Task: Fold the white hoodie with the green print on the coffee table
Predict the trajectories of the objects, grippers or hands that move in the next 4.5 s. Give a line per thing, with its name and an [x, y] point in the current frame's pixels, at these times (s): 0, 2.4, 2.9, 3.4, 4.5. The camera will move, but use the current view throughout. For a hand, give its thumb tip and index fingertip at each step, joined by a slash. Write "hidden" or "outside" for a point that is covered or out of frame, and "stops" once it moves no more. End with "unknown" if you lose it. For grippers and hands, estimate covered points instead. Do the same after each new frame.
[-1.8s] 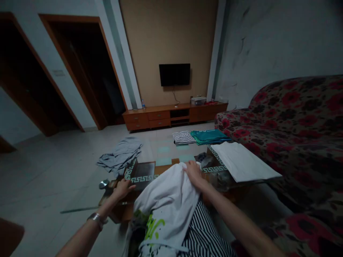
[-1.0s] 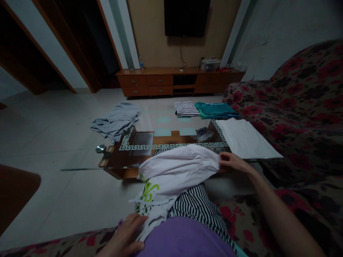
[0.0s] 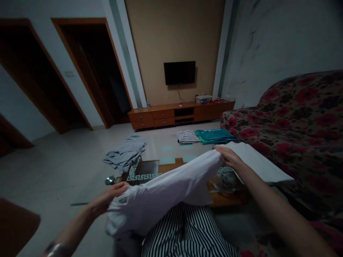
white hoodie with green print: [163, 191] [153, 98] [180, 165] [183, 171] [173, 175]
left hand: [128, 190]/[128, 195] [83, 76]/[87, 80] [143, 190]/[148, 189] [140, 175]/[141, 175] unknown
right hand: [215, 149]/[215, 151] [228, 89]/[226, 90] [239, 184]/[232, 185] [240, 183]/[233, 180] [197, 160]/[196, 158]

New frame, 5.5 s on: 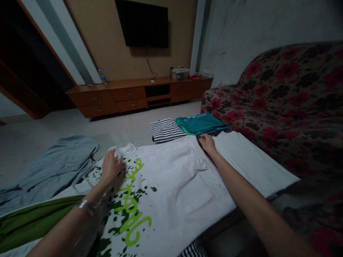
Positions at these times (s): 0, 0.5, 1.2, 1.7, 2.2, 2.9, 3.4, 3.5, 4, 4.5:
white hoodie with green print: [153, 200] [151, 204] [149, 211] [145, 209] [148, 208] [166, 217] [161, 232] [164, 236] outside [152, 247]
left hand: [121, 159]/[117, 151] outside/[155, 246] [156, 200]/[157, 187] [163, 206]/[160, 188] [165, 213]/[166, 193] [132, 245]/[128, 223] outside/[69, 252] outside outside outside
right hand: [201, 141]/[201, 138] [237, 191]/[238, 188] [190, 186]/[188, 181] [200, 169]/[198, 167] [193, 151]/[194, 146] [197, 186]/[193, 177] outside outside outside [110, 206]/[113, 202]

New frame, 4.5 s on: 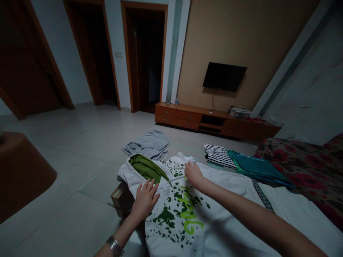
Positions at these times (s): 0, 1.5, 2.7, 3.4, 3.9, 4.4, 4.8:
white hoodie with green print: [206, 214] hidden [199, 208] [198, 202] stops
left hand: [158, 194]/[159, 185] [158, 192]/[160, 183] [157, 189]/[159, 181] [133, 168]/[127, 166] [120, 174]/[129, 165] [122, 194]/[131, 176] [131, 198]/[133, 190]

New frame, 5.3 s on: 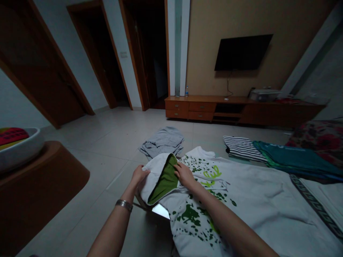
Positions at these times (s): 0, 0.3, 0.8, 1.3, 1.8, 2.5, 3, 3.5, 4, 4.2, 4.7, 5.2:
white hoodie with green print: [225, 201] [226, 205] [237, 212] [231, 204] [232, 203] [237, 212] [245, 225] [242, 225] [237, 218] [244, 223] [264, 234] [260, 230]
left hand: [149, 171]/[145, 166] [150, 172]/[148, 171] [158, 162]/[158, 160] [148, 165]/[146, 160] [184, 239]/[197, 236] [202, 255]/[210, 241] outside [163, 217]/[164, 212] [151, 170]/[148, 169] [162, 162]/[160, 159] [237, 196]/[238, 184] [213, 231]/[216, 216]
right hand: [177, 171]/[174, 166] [192, 178]/[190, 170] [196, 193]/[196, 181] [266, 234]/[259, 219] outside outside outside outside/[328, 256] [191, 198]/[186, 190] [191, 199]/[188, 190] [243, 211]/[237, 200] [241, 195]/[237, 187]

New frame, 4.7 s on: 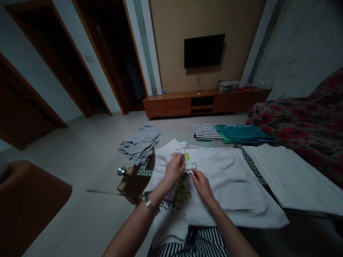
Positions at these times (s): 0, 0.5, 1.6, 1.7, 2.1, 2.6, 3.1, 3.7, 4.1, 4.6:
white hoodie with green print: [209, 187] [209, 187] [206, 185] [206, 184] [206, 184] [206, 186] [206, 185] [205, 183] [200, 180] [200, 183]
left hand: [183, 164]/[184, 157] [172, 194]/[175, 183] [155, 186]/[157, 185] [153, 185]/[155, 184] [156, 190]/[158, 187] [156, 191]/[158, 194] [146, 201]/[156, 195] [150, 200]/[158, 195] [167, 223]/[177, 209] [162, 206]/[171, 203]
right hand: [193, 175]/[191, 170] [193, 165]/[192, 161] [176, 188]/[175, 184] [175, 183]/[174, 182] [178, 196]/[177, 194] [174, 195]/[170, 194] [193, 179]/[188, 176] [183, 219]/[177, 216] [188, 221]/[185, 209] [277, 223]/[260, 201]

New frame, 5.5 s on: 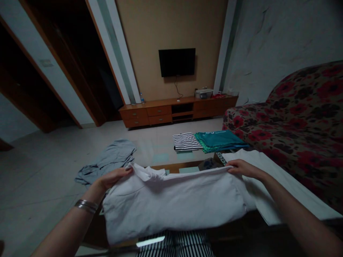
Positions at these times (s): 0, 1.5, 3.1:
white hoodie with green print: [176, 201] [179, 195] [189, 191]
left hand: [134, 172]/[137, 174] [164, 169]/[161, 170] [144, 174]/[140, 171]
right hand: [231, 173]/[229, 174] [226, 168]/[227, 172] [160, 170]/[160, 168]

